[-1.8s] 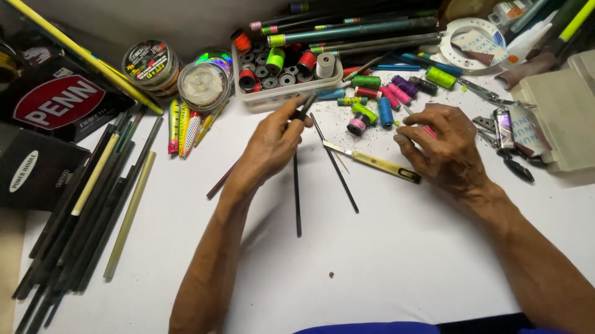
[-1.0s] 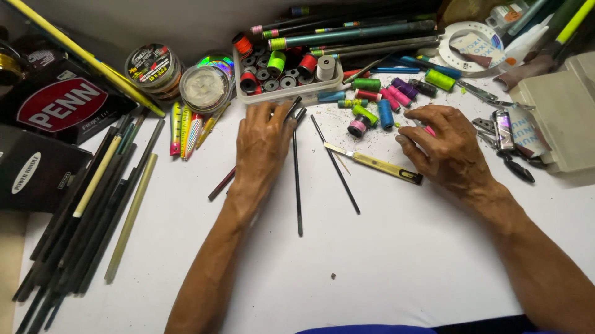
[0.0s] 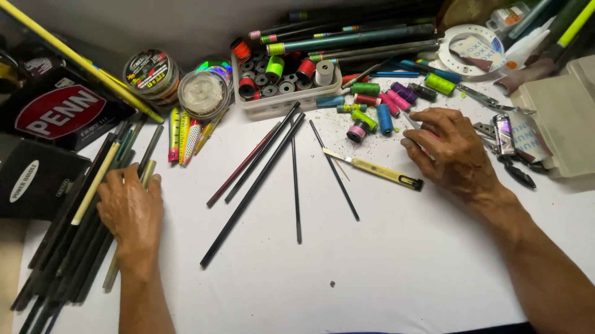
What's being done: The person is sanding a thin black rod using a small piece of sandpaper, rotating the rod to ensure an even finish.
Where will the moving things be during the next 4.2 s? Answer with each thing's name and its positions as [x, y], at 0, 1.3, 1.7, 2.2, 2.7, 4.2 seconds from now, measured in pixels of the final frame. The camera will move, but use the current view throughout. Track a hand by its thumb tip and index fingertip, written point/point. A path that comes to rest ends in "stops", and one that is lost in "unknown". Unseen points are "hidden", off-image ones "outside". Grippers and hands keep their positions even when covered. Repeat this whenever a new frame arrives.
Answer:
olive-gold rod section: [129, 225] [266, 183] [329, 191] [401, 130] [431, 100] [308, 146]
dark grey rod section: [128, 190] [260, 178] [333, 180] [298, 167] [296, 163] [254, 181]
left hand: [155, 177]/[133, 167] [274, 146]/[286, 152] [368, 149]/[369, 166] [322, 123]/[340, 125] [323, 134]/[332, 121] [269, 86]/[264, 69]
right hand: [405, 141]/[408, 132] [387, 158]/[381, 146] [382, 170]/[374, 142] [475, 93]/[467, 105] [511, 80]/[497, 88] [348, 219]/[352, 212]

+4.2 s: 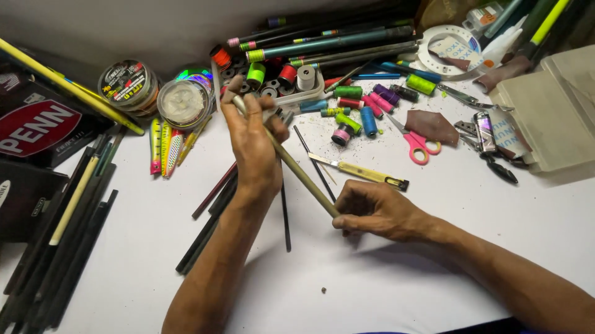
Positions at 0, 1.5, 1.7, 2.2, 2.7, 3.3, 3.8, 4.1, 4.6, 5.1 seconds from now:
olive-gold rod section: [286, 158] [270, 188] [269, 187] [273, 192] [264, 186] [265, 186] [264, 189] [262, 186] [263, 191] [267, 194]
brown sandpaper piece: [431, 126] [334, 142] [326, 142] [330, 144] [327, 137] stops
left hand: [248, 95]/[243, 78] [323, 151]/[318, 141] [322, 158]/[318, 148] [329, 161]/[324, 155] [324, 154]/[315, 149] [324, 156]/[317, 151] [325, 159]/[317, 156] [322, 153]/[316, 150] [321, 156]/[317, 154] [326, 160]/[322, 158]
right hand: [336, 226]/[339, 218] [334, 157]/[327, 126] [337, 155]/[325, 132] [340, 153]/[328, 132] [342, 152]/[329, 127] [344, 149]/[329, 128] [342, 152]/[327, 131] [342, 153]/[327, 131] [343, 153]/[328, 130] [348, 152]/[331, 130]

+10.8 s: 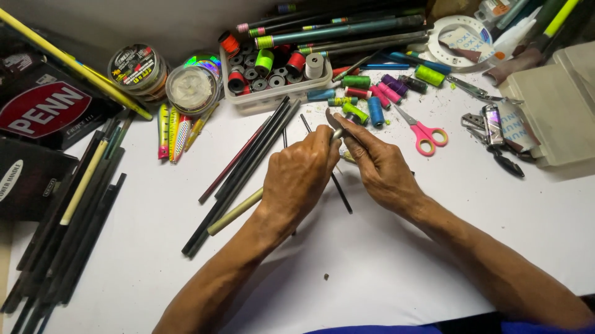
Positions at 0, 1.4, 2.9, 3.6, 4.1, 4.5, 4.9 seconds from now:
olive-gold rod section: [275, 182] [275, 178] [275, 168] stops
left hand: [337, 143]/[327, 143] [339, 143]/[329, 141] [334, 129]/[327, 124] [335, 130]/[327, 125] [340, 137]/[332, 131] [335, 134]/[328, 130] [335, 134]/[328, 128]
right hand: [351, 138]/[332, 117] [351, 136]/[335, 115] [350, 130]/[335, 107] stops

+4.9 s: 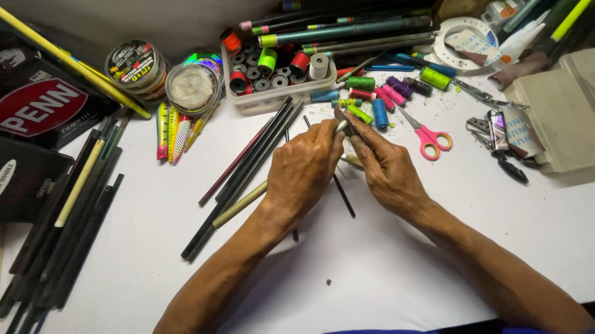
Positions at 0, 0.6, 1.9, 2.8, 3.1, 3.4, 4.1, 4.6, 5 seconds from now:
left hand: [342, 137]/[334, 131] [349, 143]/[339, 134] [347, 144]/[342, 134] [344, 135]/[339, 127] [345, 137]/[340, 127] [349, 144]/[345, 130] [348, 141]/[343, 128] [344, 138]/[340, 122] [351, 143]/[348, 127]

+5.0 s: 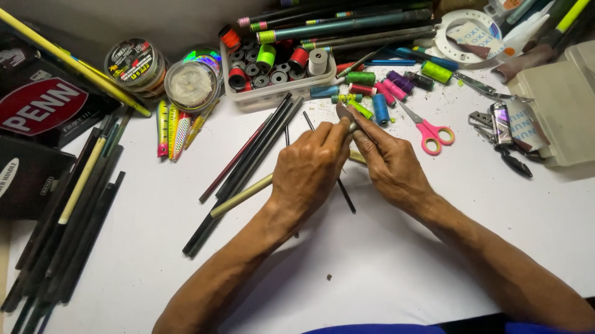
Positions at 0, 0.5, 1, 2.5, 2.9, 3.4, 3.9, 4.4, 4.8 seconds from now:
left hand: [349, 138]/[346, 122] [344, 133]/[341, 116] [337, 130]/[332, 112] [348, 135]/[340, 126] [350, 138]/[342, 130] [352, 128]/[349, 118] [350, 133]/[347, 124] [345, 128]/[340, 123] [351, 132]/[342, 128]

